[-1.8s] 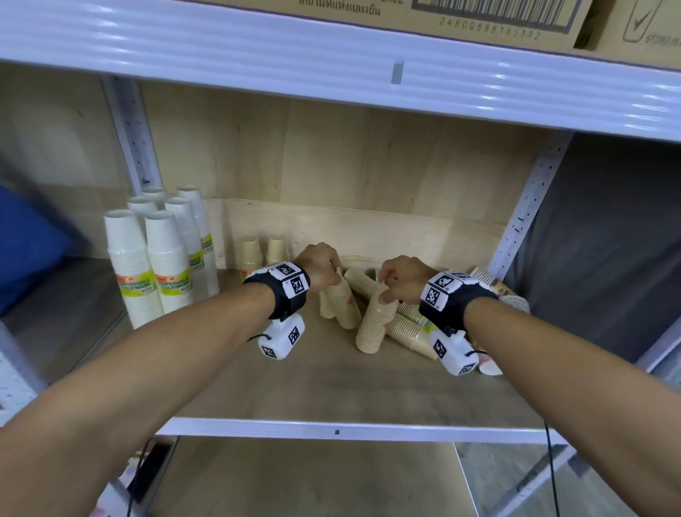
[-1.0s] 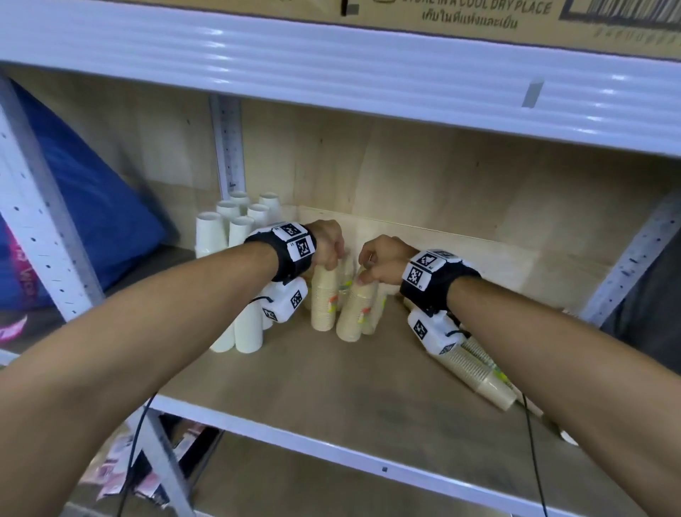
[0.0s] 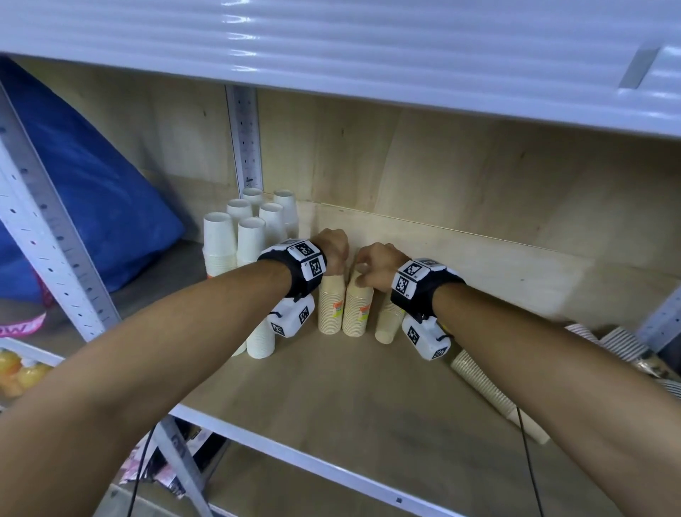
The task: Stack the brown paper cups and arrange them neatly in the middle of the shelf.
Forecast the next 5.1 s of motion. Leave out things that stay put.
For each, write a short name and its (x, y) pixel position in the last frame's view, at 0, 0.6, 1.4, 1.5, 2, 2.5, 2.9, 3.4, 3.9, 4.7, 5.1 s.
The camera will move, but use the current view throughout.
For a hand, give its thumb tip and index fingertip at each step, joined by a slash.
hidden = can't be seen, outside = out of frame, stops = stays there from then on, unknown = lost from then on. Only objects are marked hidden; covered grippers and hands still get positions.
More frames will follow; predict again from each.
stack of brown paper cups: (331, 303) (328, 300) (348, 295) stops
stack of brown paper cups: (358, 304) (356, 300) (381, 298) stops
stack of brown paper cups: (388, 319) (388, 319) (388, 319) (388, 319) (388, 319) (404, 306) (401, 307) (406, 309) (415, 309) (412, 334) (411, 335)
stack of brown paper cups: (495, 394) (495, 394) (495, 394) (495, 394) (495, 394) (490, 384) (492, 387) (484, 380) (464, 351) (438, 340) (439, 341)
left hand: (339, 265)/(339, 260) (336, 268)/(339, 257) (350, 250)/(359, 242) (365, 248)/(370, 237) (421, 296)/(419, 273) (408, 334)/(394, 301) (397, 333)/(395, 301) (386, 327)/(388, 308) (399, 291)/(402, 277) (426, 296)/(431, 285) (425, 297)/(429, 288)
right hand: (357, 283)/(358, 268) (353, 280)/(361, 270) (371, 277)/(377, 256) (383, 276)/(390, 254) (456, 321)/(461, 303) (484, 381)/(490, 355) (496, 405)/(496, 362) (493, 413)/(498, 365) (478, 347)/(481, 327) (437, 309)/(440, 290) (438, 308)/(445, 292)

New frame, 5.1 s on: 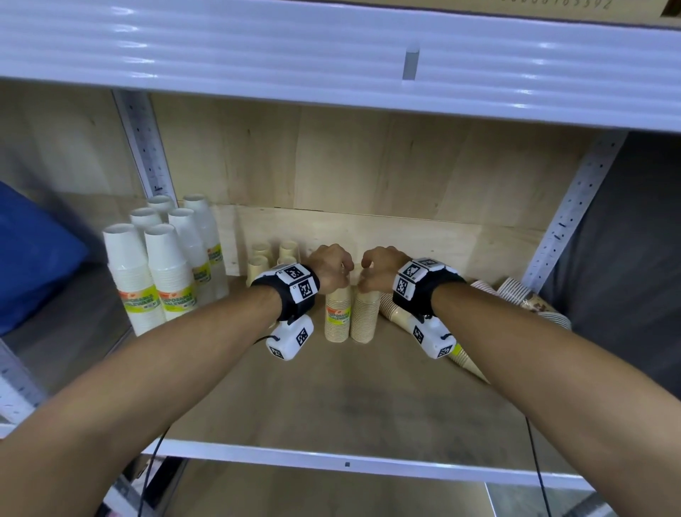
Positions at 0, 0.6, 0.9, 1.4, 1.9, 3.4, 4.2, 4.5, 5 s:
stack of brown paper cups: (337, 313) (337, 313) (336, 313) (337, 313) (332, 313) (249, 320) (254, 284) stops
stack of brown paper cups: (365, 314) (365, 312) (365, 314) (365, 315) (363, 313) (284, 318) (285, 339) stops
stack of brown paper cups: (395, 312) (395, 312) (395, 312) (395, 312) (395, 312) (395, 312) (395, 312) (395, 312) (413, 299)
stack of brown paper cups: (464, 359) (464, 359) (464, 359) (464, 359) (464, 359) (464, 359) (464, 359) (464, 359) (458, 306)
left hand: (348, 278)/(351, 270) (348, 279)/(352, 268) (347, 277)/(352, 268) (347, 278)/(352, 269) (340, 282)/(347, 268) (253, 283)/(266, 273) (362, 266)/(368, 251) (396, 300)/(406, 282) (402, 324)/(415, 305)
right hand: (360, 286)/(366, 271) (370, 281)/(372, 268) (362, 288)/(376, 273) (366, 288)/(371, 269) (358, 287)/(371, 279) (270, 294)/(284, 275) (394, 276)/(405, 265) (434, 309)/(450, 298) (443, 342)/(449, 328)

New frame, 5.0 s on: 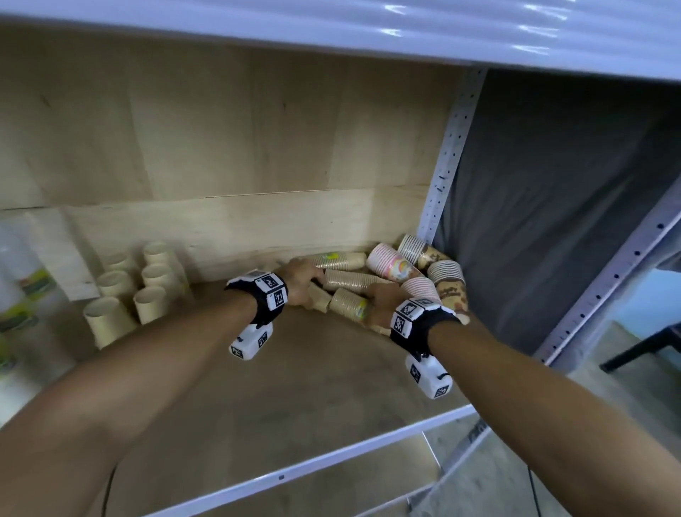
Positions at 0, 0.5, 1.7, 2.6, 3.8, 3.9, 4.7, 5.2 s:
stack of brown paper cups: (311, 295) (309, 296) (279, 294) (279, 305) (224, 360) (206, 371) (108, 392) (111, 390)
stack of brown paper cups: (354, 308) (355, 313) (309, 311) (306, 309) (277, 358) (261, 368) (152, 396) (149, 393)
left hand: (314, 307)/(323, 283) (313, 311)/(324, 295) (288, 278)/(284, 263) (290, 265)/(289, 253) (220, 312)/(234, 299) (200, 322)/(214, 306) (87, 363)/(106, 342) (87, 357)/(103, 338)
right hand: (357, 316)/(361, 299) (364, 340)/(370, 312) (309, 287)/(309, 273) (300, 278)/(309, 265) (269, 308)/(273, 297) (253, 315)/(256, 300) (138, 356)/(148, 324) (129, 351)/(144, 331)

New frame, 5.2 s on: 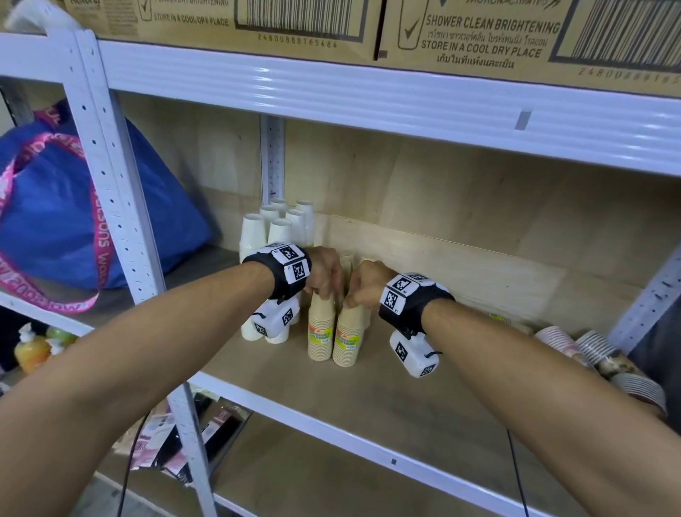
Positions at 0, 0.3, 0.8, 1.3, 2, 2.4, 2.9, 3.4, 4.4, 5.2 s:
stack of brown paper cups: (320, 326) (326, 298) stops
stack of brown paper cups: (349, 334) (367, 347) stops
stack of brown paper cups: hidden hidden (486, 316) (486, 316) (506, 321) (506, 321) (503, 321) (500, 295) (455, 324) (457, 327)
stack of brown paper cups: hidden hidden (519, 353) (519, 353) (510, 345) (508, 348) (504, 350) (501, 330) (482, 339) (483, 338)
left hand: (324, 297)/(333, 292) (333, 279)/(344, 271) (412, 257)/(419, 245) (483, 290)/(490, 274) (481, 313)/(491, 303) (483, 325)/(489, 317) (476, 330)/(483, 318) (473, 314)/(488, 289) (451, 345)/(456, 318) (477, 302)/(472, 291)
right hand: (344, 305)/(354, 298) (351, 294)/(363, 284) (444, 260)/(451, 250) (520, 320)/(530, 302) (520, 351)/(534, 341) (525, 364)/(529, 352) (526, 376)/(527, 352) (518, 338)/(525, 328) (480, 320)/(491, 307) (490, 312)/(498, 309)

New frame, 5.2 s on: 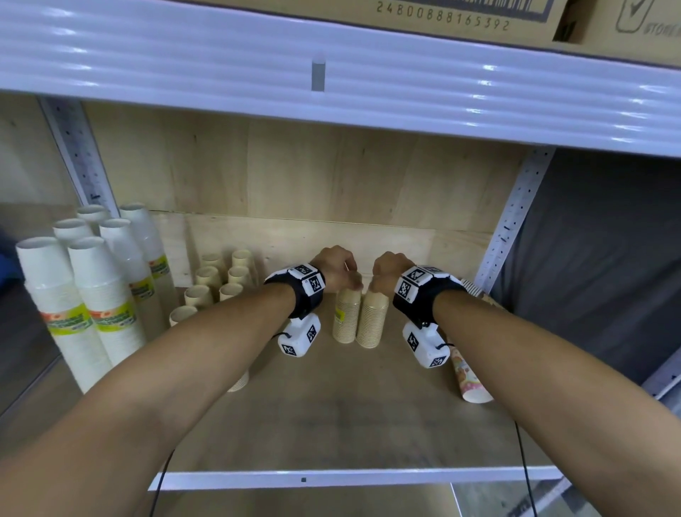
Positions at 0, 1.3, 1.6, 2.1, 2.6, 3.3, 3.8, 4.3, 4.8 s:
stack of brown paper cups: (346, 313) (346, 314) (346, 314) (345, 315) (323, 340) (212, 397) (164, 406) (164, 405) (171, 367)
stack of brown paper cups: (372, 318) (372, 319) (372, 319) (373, 318) (360, 342) (255, 420) (203, 422) (198, 420) (210, 377)
left hand: (362, 283)/(355, 271) (361, 282)/(361, 274) (360, 282)/(362, 275) (358, 286)/(359, 277) (327, 303)/(333, 293) (215, 341)/(218, 324) (168, 363)/(179, 338) (176, 344)/(175, 326) (270, 273)/(274, 256)
right hand: (376, 289)/(382, 284) (370, 290)/(377, 288) (368, 289)/(379, 286) (370, 292)/(379, 286) (353, 305)/(355, 293) (249, 356)/(263, 343) (191, 364)/(215, 348) (189, 356)/(211, 331) (297, 292)/(315, 273)

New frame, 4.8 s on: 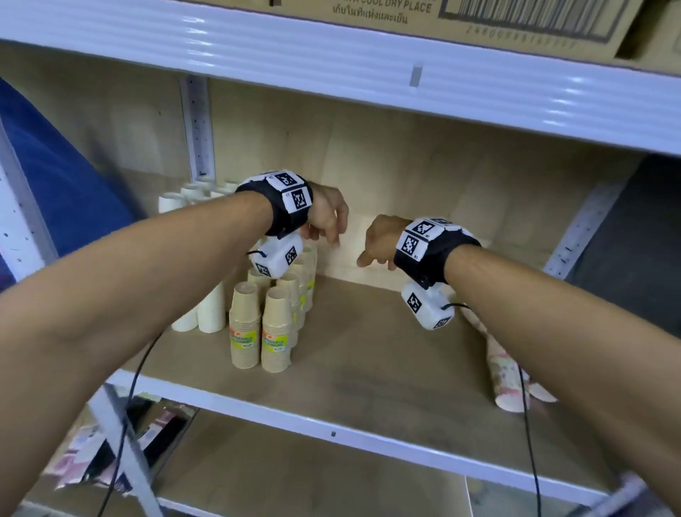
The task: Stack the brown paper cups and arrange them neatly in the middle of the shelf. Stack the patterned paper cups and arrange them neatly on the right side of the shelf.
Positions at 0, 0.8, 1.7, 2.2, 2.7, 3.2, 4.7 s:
stack of pink patterned cups: (508, 376) (508, 376) (520, 374) (516, 375) (527, 351) (473, 294) (348, 307)
stack of brown patterned cups: (541, 390) (541, 390) (551, 355) (549, 358) (552, 345) (517, 319) (380, 315)
left hand: (334, 246)/(338, 234) (482, 328)/(503, 307) (501, 383)/(527, 371) (492, 374)/(528, 367) (500, 367)/(521, 343) (473, 308)/(476, 289) (352, 306)/(336, 279)
right hand: (354, 267)/(371, 254) (532, 332)/(547, 331) (543, 375)/(566, 367) (541, 379)/(564, 373) (561, 352)/(569, 351) (521, 290)/(527, 290) (380, 292)/(382, 277)

